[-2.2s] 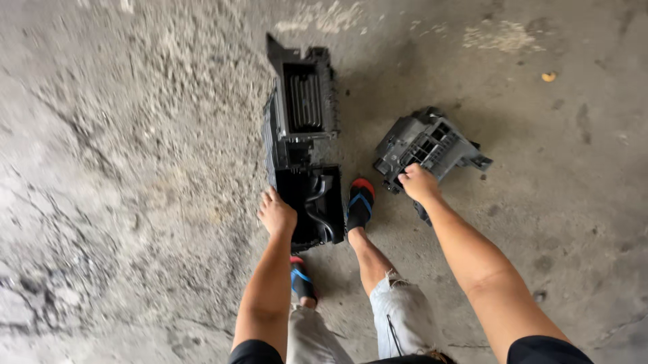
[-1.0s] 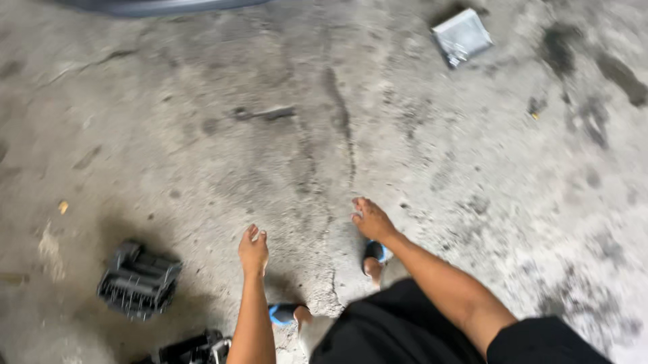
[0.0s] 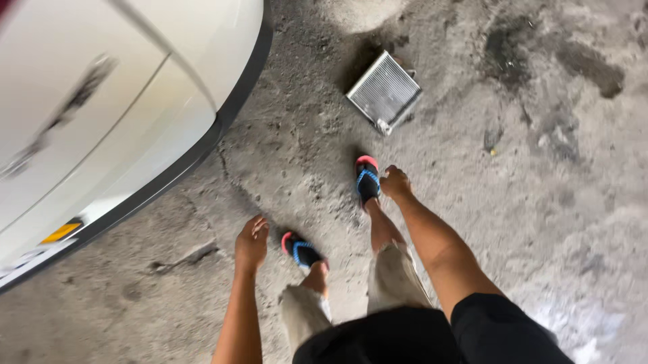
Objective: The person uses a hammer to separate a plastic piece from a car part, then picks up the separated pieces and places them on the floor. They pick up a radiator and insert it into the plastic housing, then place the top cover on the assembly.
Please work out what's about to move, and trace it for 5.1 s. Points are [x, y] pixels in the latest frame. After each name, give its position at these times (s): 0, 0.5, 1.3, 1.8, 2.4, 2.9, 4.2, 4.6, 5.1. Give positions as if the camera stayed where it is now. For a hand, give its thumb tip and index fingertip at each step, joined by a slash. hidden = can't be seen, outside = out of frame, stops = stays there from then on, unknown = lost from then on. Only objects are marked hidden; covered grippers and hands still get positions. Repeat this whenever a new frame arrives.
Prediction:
silver finned radiator core: [384, 92] [384, 92] [325, 267] outside outside outside outside outside outside
left hand: [266, 227]/[262, 219] [318, 249]/[313, 244] [301, 242]/[302, 245] outside outside outside outside outside outside
right hand: [380, 177]/[387, 167] [384, 142]/[384, 137] [348, 255]/[338, 244] outside outside outside outside outside outside

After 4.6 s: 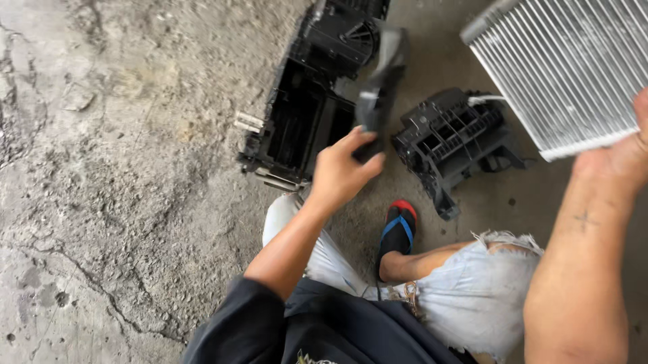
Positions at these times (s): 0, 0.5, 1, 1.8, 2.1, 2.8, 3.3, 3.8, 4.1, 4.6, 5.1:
silver finned radiator core: [567, 71] [462, 94] [409, 51] [387, 96] [361, 90] [331, 66] [320, 89] [318, 102] [317, 98] [326, 97] [317, 98]
small curved black plastic piece: [379, 93] [365, 183] stops
left hand: [378, 159]/[367, 135] [351, 139]/[338, 128] [336, 63]/[364, 30] [377, 163]/[395, 145] [290, 136]/[275, 116] [260, 130]/[260, 127] [257, 136]/[257, 132] [252, 143]/[251, 140] [254, 143]/[252, 139] [250, 139]/[250, 138] [246, 142]/[248, 140]
right hand: [645, 93]/[633, 61] [512, 83]/[512, 77] [434, 111]/[474, 85] [434, 64]/[410, 65] [383, 65]/[378, 70] [341, 34]/[343, 36] [330, 51]/[334, 55] [328, 56]/[333, 59] [323, 54]/[328, 55] [330, 65]/[338, 64] [313, 80]/[341, 69]

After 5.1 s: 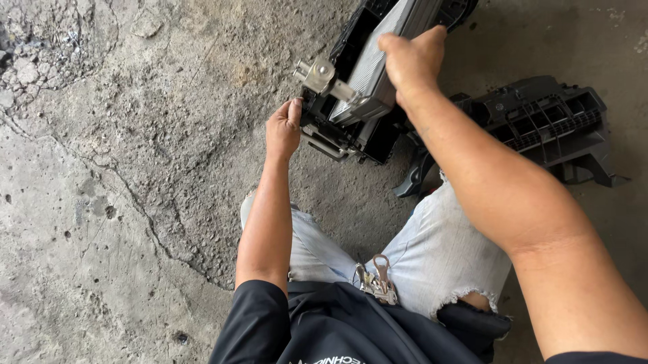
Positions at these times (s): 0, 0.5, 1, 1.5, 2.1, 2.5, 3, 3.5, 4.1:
silver finned radiator core: [383, 63] [373, 63] [367, 68] [366, 75] [375, 78] [387, 93] [390, 85] [378, 83] [339, 115]
long black plastic housing: [383, 71] [383, 71] [383, 71] [383, 71] [398, 43] [392, 43] [371, 49] [400, 49] [405, 72]
left hand: [298, 99]/[299, 98] [271, 94]/[293, 90] [317, 82]/[295, 83] [320, 91]/[296, 94] [338, 124]/[299, 100] [341, 146]/[311, 121] [337, 145]/[309, 119] [316, 122]/[286, 103] [297, 140]/[278, 116]
right hand: [384, 41]/[418, 33] [356, 55]/[409, 51] [392, 72]/[406, 87] [430, 131]/[447, 122] [371, 75]/[403, 74] [376, 100]/[392, 94] [380, 88]/[401, 88] [356, 94]/[376, 95] [359, 156]/[340, 103]

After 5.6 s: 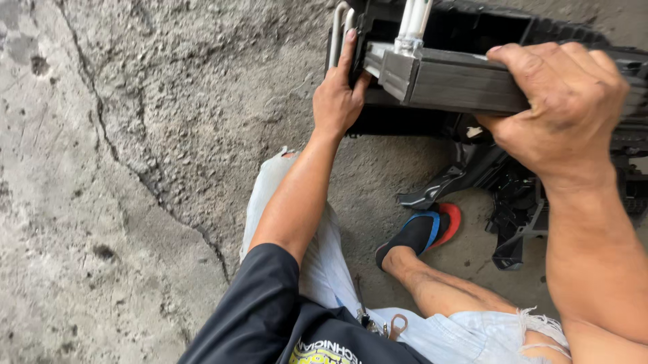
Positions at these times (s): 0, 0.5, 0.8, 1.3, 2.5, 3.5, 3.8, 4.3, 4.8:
silver finned radiator core: [471, 81] [476, 85] [471, 82] [470, 79] [461, 78] [465, 79] [426, 98] [402, 99] [400, 69]
long black plastic housing: [496, 51] [496, 51] [496, 51] [496, 51] [496, 51] [533, 80] [523, 89] [502, 91] [500, 91]
left hand: [369, 75]/[348, 34] [370, 74]/[348, 29] [377, 74]/[352, 29] [379, 68]/[358, 30] [386, 76]/[367, 33] [360, 77]/[347, 41] [334, 86]/[323, 51] [315, 100]/[311, 98] [328, 100]/[315, 84]
right hand: [492, 93]/[504, 69] [483, 98]/[502, 71] [489, 102]/[507, 72] [492, 96]/[513, 71] [489, 96]/[501, 66] [497, 117]/[568, 43] [463, 147]/[534, 98] [453, 115]/[469, 83] [459, 84]/[470, 56]

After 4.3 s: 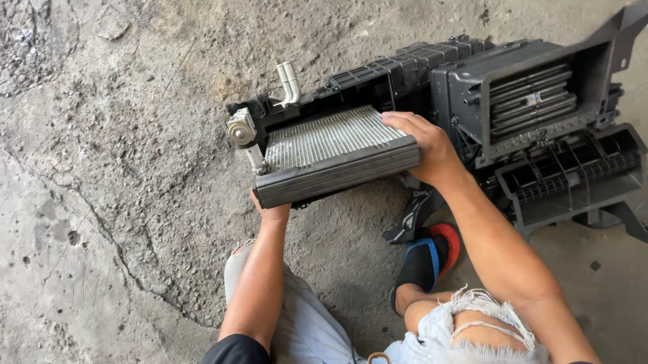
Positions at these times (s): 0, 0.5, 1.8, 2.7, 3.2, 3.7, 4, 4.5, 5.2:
silver finned radiator core: [336, 155] [327, 129] [323, 136] stops
left hand: [284, 173]/[281, 172] [290, 172]/[274, 164] [331, 156]/[321, 130] [330, 150]/[317, 121] [372, 169]/[368, 150] [376, 138]/[371, 133] [372, 136]/[368, 134] stops
right hand: [393, 146]/[388, 117] [389, 117]/[382, 94] [379, 140]/[386, 116] [387, 124]/[387, 117] [388, 116]/[387, 111] [391, 135]/[390, 128] [386, 132]/[388, 125] [388, 131]/[387, 124] [394, 126]/[393, 122]

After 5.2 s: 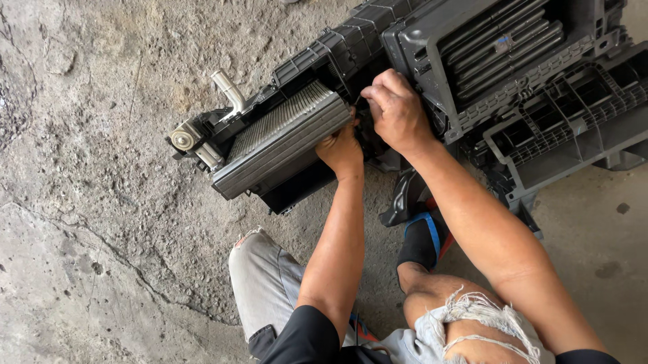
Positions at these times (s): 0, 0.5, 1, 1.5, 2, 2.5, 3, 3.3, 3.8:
left hand: [351, 111]/[346, 110] [350, 101]/[349, 102] [358, 103]/[358, 99] [365, 107]/[363, 104] [358, 94]/[356, 92] [355, 82]/[351, 82] [361, 79]/[357, 77] [372, 77]/[364, 77] [366, 75]/[356, 79]
right hand: [370, 99]/[367, 95] [377, 108]/[379, 94] [379, 85]/[374, 79] [371, 97]/[368, 89] [366, 88]/[362, 79] [369, 86]/[361, 73] [382, 64]/[372, 60] [410, 132]/[394, 115] [641, 109]/outside

